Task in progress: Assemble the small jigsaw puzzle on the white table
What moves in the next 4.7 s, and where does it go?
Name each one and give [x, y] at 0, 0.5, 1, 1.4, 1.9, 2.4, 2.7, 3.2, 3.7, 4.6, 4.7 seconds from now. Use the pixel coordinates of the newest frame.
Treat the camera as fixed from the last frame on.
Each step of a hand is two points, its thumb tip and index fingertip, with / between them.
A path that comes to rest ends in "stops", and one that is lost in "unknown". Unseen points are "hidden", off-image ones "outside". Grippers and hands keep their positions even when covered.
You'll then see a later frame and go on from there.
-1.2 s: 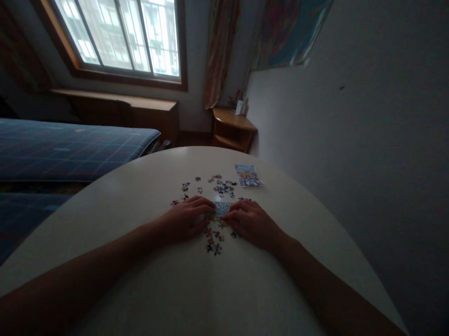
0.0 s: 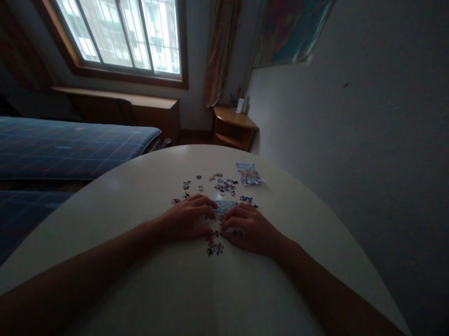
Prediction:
small multicolored puzzle piece: [220, 233] [219, 230] [217, 225] [217, 221] [217, 221] [216, 221] [216, 221] [216, 221] [216, 221] hidden hidden
small reddish puzzle piece: [210, 239] [211, 239] hidden hidden hidden hidden hidden [206, 232] [206, 231] [213, 227] [213, 227]
left hand: [211, 232]/[215, 220] [216, 234]/[213, 232] [211, 225]/[211, 226] [209, 222]/[212, 223] [209, 222]/[213, 224] [206, 233]/[202, 228] [205, 232]/[200, 228] [202, 229]/[205, 232] [201, 230]/[203, 227] [210, 228]/[211, 228] [211, 229]/[212, 228]
right hand: [224, 234]/[223, 232] [223, 233]/[225, 231] [222, 233]/[222, 226] [222, 232]/[220, 223] [224, 233]/[220, 225] [225, 229]/[221, 225] [225, 229]/[222, 226] [221, 243]/[223, 233] [225, 249]/[222, 241] [228, 245]/[227, 240] [227, 245]/[227, 240]

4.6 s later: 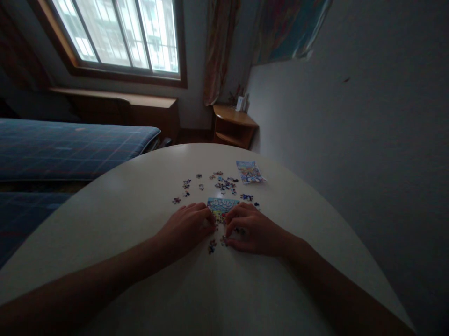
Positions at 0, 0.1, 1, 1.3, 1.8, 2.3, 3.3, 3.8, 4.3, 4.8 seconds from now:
left hand: [211, 227]/[212, 226] [212, 227]/[213, 227] [210, 218]/[210, 206] [209, 217]/[213, 207] [210, 220]/[214, 208] [211, 220]/[214, 208] [213, 222]/[216, 210] [214, 222]/[218, 217] [211, 219]/[217, 213] [206, 215]/[215, 206]
right hand: [229, 243]/[228, 238] [228, 243]/[229, 238] [229, 244]/[218, 228] [229, 245]/[218, 230] [228, 246]/[218, 230] [243, 240]/[240, 230] [242, 232]/[241, 230] [240, 229]/[238, 227] [236, 237]/[238, 233] [212, 254]/[211, 245]

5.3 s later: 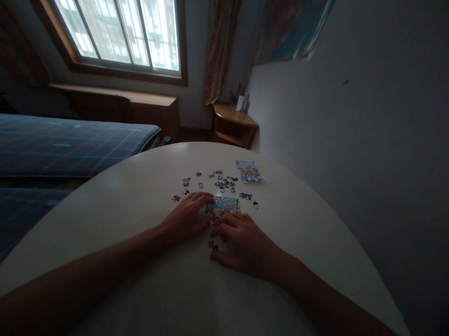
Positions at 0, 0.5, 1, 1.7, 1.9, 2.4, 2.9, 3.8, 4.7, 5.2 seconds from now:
dark red and black puzzle piece: [213, 245] [217, 233] [221, 235] [219, 230] stops
small colorful puzzle piece: hidden hidden hidden hidden hidden hidden hidden [225, 238] [225, 227] [224, 223]
left hand: [206, 216]/[214, 204] [209, 230]/[220, 204] [214, 231]/[220, 204] [212, 232]/[222, 204] [211, 229]/[221, 203] [212, 225]/[220, 203] stops
right hand: [213, 254]/[213, 240] [218, 240]/[216, 230] [224, 241]/[216, 234] [222, 234]/[220, 232] [221, 233]/[218, 230] [221, 231]/[219, 227] [221, 231]/[219, 231] [227, 244]/[226, 233] [227, 230]/[226, 226] [225, 230]/[226, 225]

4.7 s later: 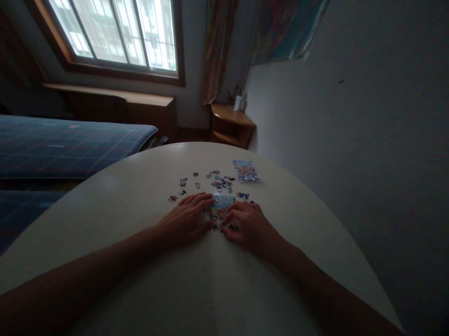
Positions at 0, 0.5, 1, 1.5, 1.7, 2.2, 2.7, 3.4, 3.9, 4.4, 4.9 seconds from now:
small colorful puzzle piece: [222, 227] [221, 223] [221, 221] [221, 217] [221, 217] hidden hidden hidden hidden hidden hidden
right hand: [224, 229]/[223, 225] [222, 229]/[223, 224] [218, 232]/[219, 225] [235, 212]/[236, 214] [238, 215]/[239, 216] [234, 220]/[231, 220] [239, 217]/[235, 217] [238, 219]/[236, 215] [242, 222]/[236, 213] [238, 221]/[237, 214] [236, 222]/[237, 217]

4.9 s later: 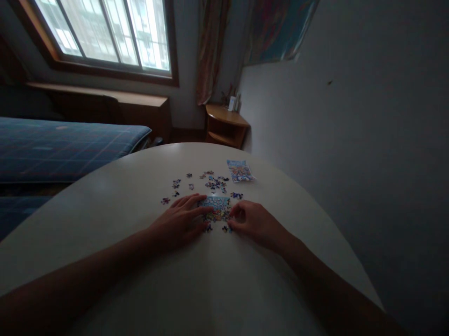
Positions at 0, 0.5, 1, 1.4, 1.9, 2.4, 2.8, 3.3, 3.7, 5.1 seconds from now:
right hand: [231, 222]/[231, 218] [225, 226]/[225, 224] [223, 229]/[223, 225] [233, 227]/[223, 225] [233, 230]/[220, 227] [230, 236]/[226, 225] [231, 238]/[230, 237] [227, 232]/[225, 230] [226, 233]/[223, 231] [236, 228]/[230, 223]

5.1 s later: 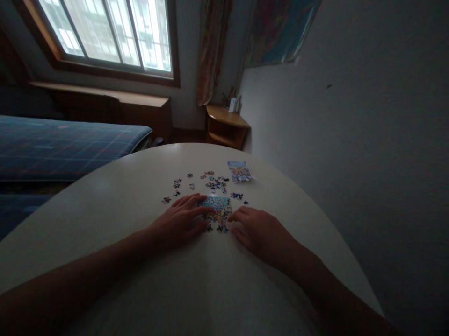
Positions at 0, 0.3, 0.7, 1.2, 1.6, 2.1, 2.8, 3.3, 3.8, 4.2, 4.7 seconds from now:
gray-blue puzzle piece: [177, 183] [177, 183] [177, 183] [177, 183] [177, 183] [177, 183] [177, 183] [181, 180] [187, 182] stops
left hand: [205, 224]/[213, 211] [205, 224]/[213, 211] [205, 225]/[213, 211] [205, 224]/[213, 212] [204, 224]/[213, 212] [204, 222]/[211, 212] [195, 206]/[197, 194] [177, 190]/[180, 181] [175, 189]/[181, 183] [173, 189]/[174, 187] [172, 189]/[174, 186]
right hand: [236, 228]/[230, 223] [248, 206]/[246, 200] [248, 206]/[244, 201] [244, 199]/[242, 197] [254, 194]/[250, 191] [236, 201]/[232, 194] stops

